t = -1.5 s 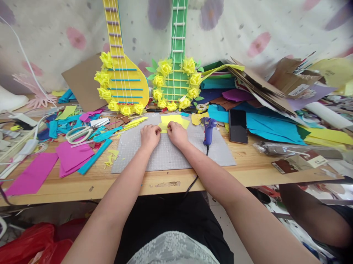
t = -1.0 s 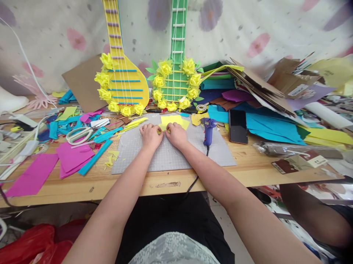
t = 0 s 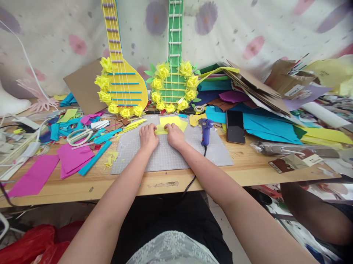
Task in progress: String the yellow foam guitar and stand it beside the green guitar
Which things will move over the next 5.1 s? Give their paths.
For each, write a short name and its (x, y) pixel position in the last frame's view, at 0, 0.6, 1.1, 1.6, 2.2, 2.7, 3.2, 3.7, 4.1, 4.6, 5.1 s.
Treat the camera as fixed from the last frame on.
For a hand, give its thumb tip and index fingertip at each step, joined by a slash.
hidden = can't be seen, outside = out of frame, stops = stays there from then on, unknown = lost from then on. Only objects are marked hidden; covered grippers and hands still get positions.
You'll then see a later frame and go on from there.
left hand: (153, 133)/(156, 129) (164, 129)/(164, 120) (157, 122)/(159, 120) (157, 135)/(157, 125) (155, 135)/(156, 129) (156, 132)/(153, 126) (156, 132)/(151, 125) (156, 132)/(152, 125) (156, 132)/(158, 131) (160, 132)/(159, 132) (154, 133)/(158, 131)
right hand: (170, 132)/(165, 129) (178, 126)/(175, 121) (179, 124)/(178, 118) (167, 130)/(162, 126) (167, 133)/(164, 129) (167, 131)/(166, 126) (169, 131)/(166, 127) (167, 131)/(164, 131) (164, 132)/(164, 132) (165, 133)/(165, 131) (169, 133)/(165, 131)

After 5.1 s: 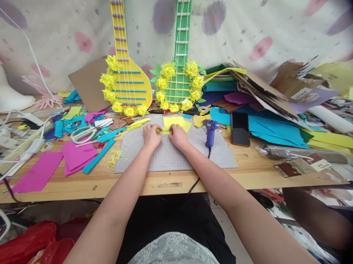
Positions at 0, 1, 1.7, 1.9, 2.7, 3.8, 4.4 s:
left hand: (157, 133)/(162, 131) (162, 133)/(161, 130) (162, 134)/(162, 136) (163, 134)/(162, 134) (167, 129)/(162, 128) stops
right hand: (173, 133)/(169, 131) (170, 132)/(169, 130) (170, 131)/(170, 132) (169, 133)/(170, 131) (170, 126)/(174, 119) (168, 127)/(174, 118) (173, 122)/(175, 118)

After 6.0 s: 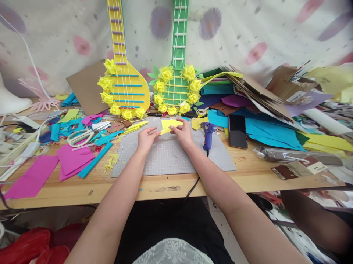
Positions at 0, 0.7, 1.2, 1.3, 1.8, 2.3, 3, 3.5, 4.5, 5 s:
yellow paper piece: (165, 131) (151, 121) (140, 123) (138, 123) (139, 124) (139, 124) hidden hidden hidden hidden
yellow paper piece: hidden (171, 124) (171, 124) (171, 124) (171, 124) (172, 125) (173, 125) (167, 124) (162, 135) (162, 135)
left hand: (161, 132)/(158, 127) (145, 124)/(141, 121) unknown
right hand: (170, 126)/(176, 121) (172, 125)/(176, 121) (171, 129)/(174, 123) (173, 129)/(174, 122) (180, 131)/(177, 123) (181, 127)/(179, 121) (182, 124)/(181, 118) (175, 126)/(173, 121) (170, 135)/(170, 124) (169, 133)/(171, 123)

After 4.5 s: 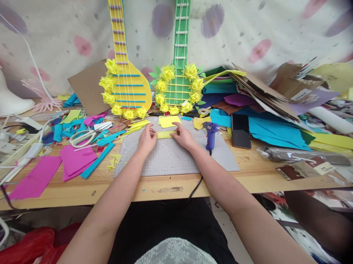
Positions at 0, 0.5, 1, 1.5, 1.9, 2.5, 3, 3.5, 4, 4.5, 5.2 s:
left hand: (156, 134)/(155, 125) (155, 134)/(152, 123) (156, 135)/(152, 122) (156, 134)/(156, 127) (157, 134)/(160, 134) (164, 137)/(160, 134) (152, 138)/(157, 134) (160, 139)/(159, 130) (156, 127)/(157, 125) (167, 135)/(167, 128) (160, 126)/(158, 121)
right hand: (172, 134)/(172, 124) (171, 133)/(173, 123) (172, 134)/(172, 125) (172, 133)/(173, 127) (172, 133)/(171, 132) (168, 136)/(171, 132) (177, 136)/(173, 133) (175, 137)/(173, 130) (175, 134)/(171, 135) (177, 130)/(176, 129) (173, 135)/(164, 131)

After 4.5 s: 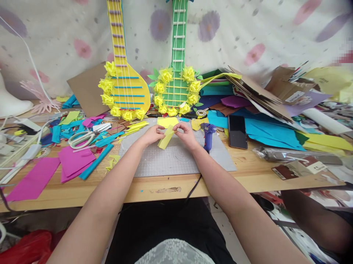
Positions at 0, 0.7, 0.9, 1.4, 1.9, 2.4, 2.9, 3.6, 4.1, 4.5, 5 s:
yellow paper piece: (166, 139) (161, 132) (161, 132) (164, 133) stops
left hand: (166, 136)/(165, 129) (158, 128)/(157, 122) (158, 130)/(156, 122) (159, 139)/(161, 139) (162, 136)/(160, 138) (161, 137)/(160, 139) (161, 137)/(162, 136) (160, 138)/(163, 136) (153, 138)/(160, 134) (154, 138)/(160, 131) (159, 135)/(166, 133)
right hand: (175, 131)/(174, 130) (171, 136)/(162, 132) (168, 136)/(163, 138) (167, 137)/(167, 138) (167, 136)/(168, 138) (167, 136)/(168, 138) (167, 135)/(168, 138) (171, 136)/(168, 133) (175, 135)/(170, 132) (173, 137)/(168, 139) (175, 136)/(169, 137)

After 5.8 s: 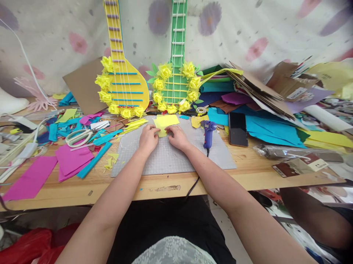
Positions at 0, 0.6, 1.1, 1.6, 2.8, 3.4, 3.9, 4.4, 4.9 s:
left hand: (156, 134)/(161, 131) (161, 133)/(162, 134) (161, 133)/(161, 129) (161, 133)/(160, 129) (160, 134)/(162, 133) (154, 133)/(160, 129) (157, 128)/(154, 120) (158, 131)/(158, 130) (158, 131)/(157, 129)
right hand: (172, 137)/(165, 130) (171, 135)/(164, 130) (167, 133)/(164, 129) (167, 135)/(164, 131) (166, 135)/(164, 134) (168, 135)/(164, 134) (177, 127)/(174, 125) (178, 126)/(174, 124) (178, 131)/(169, 120)

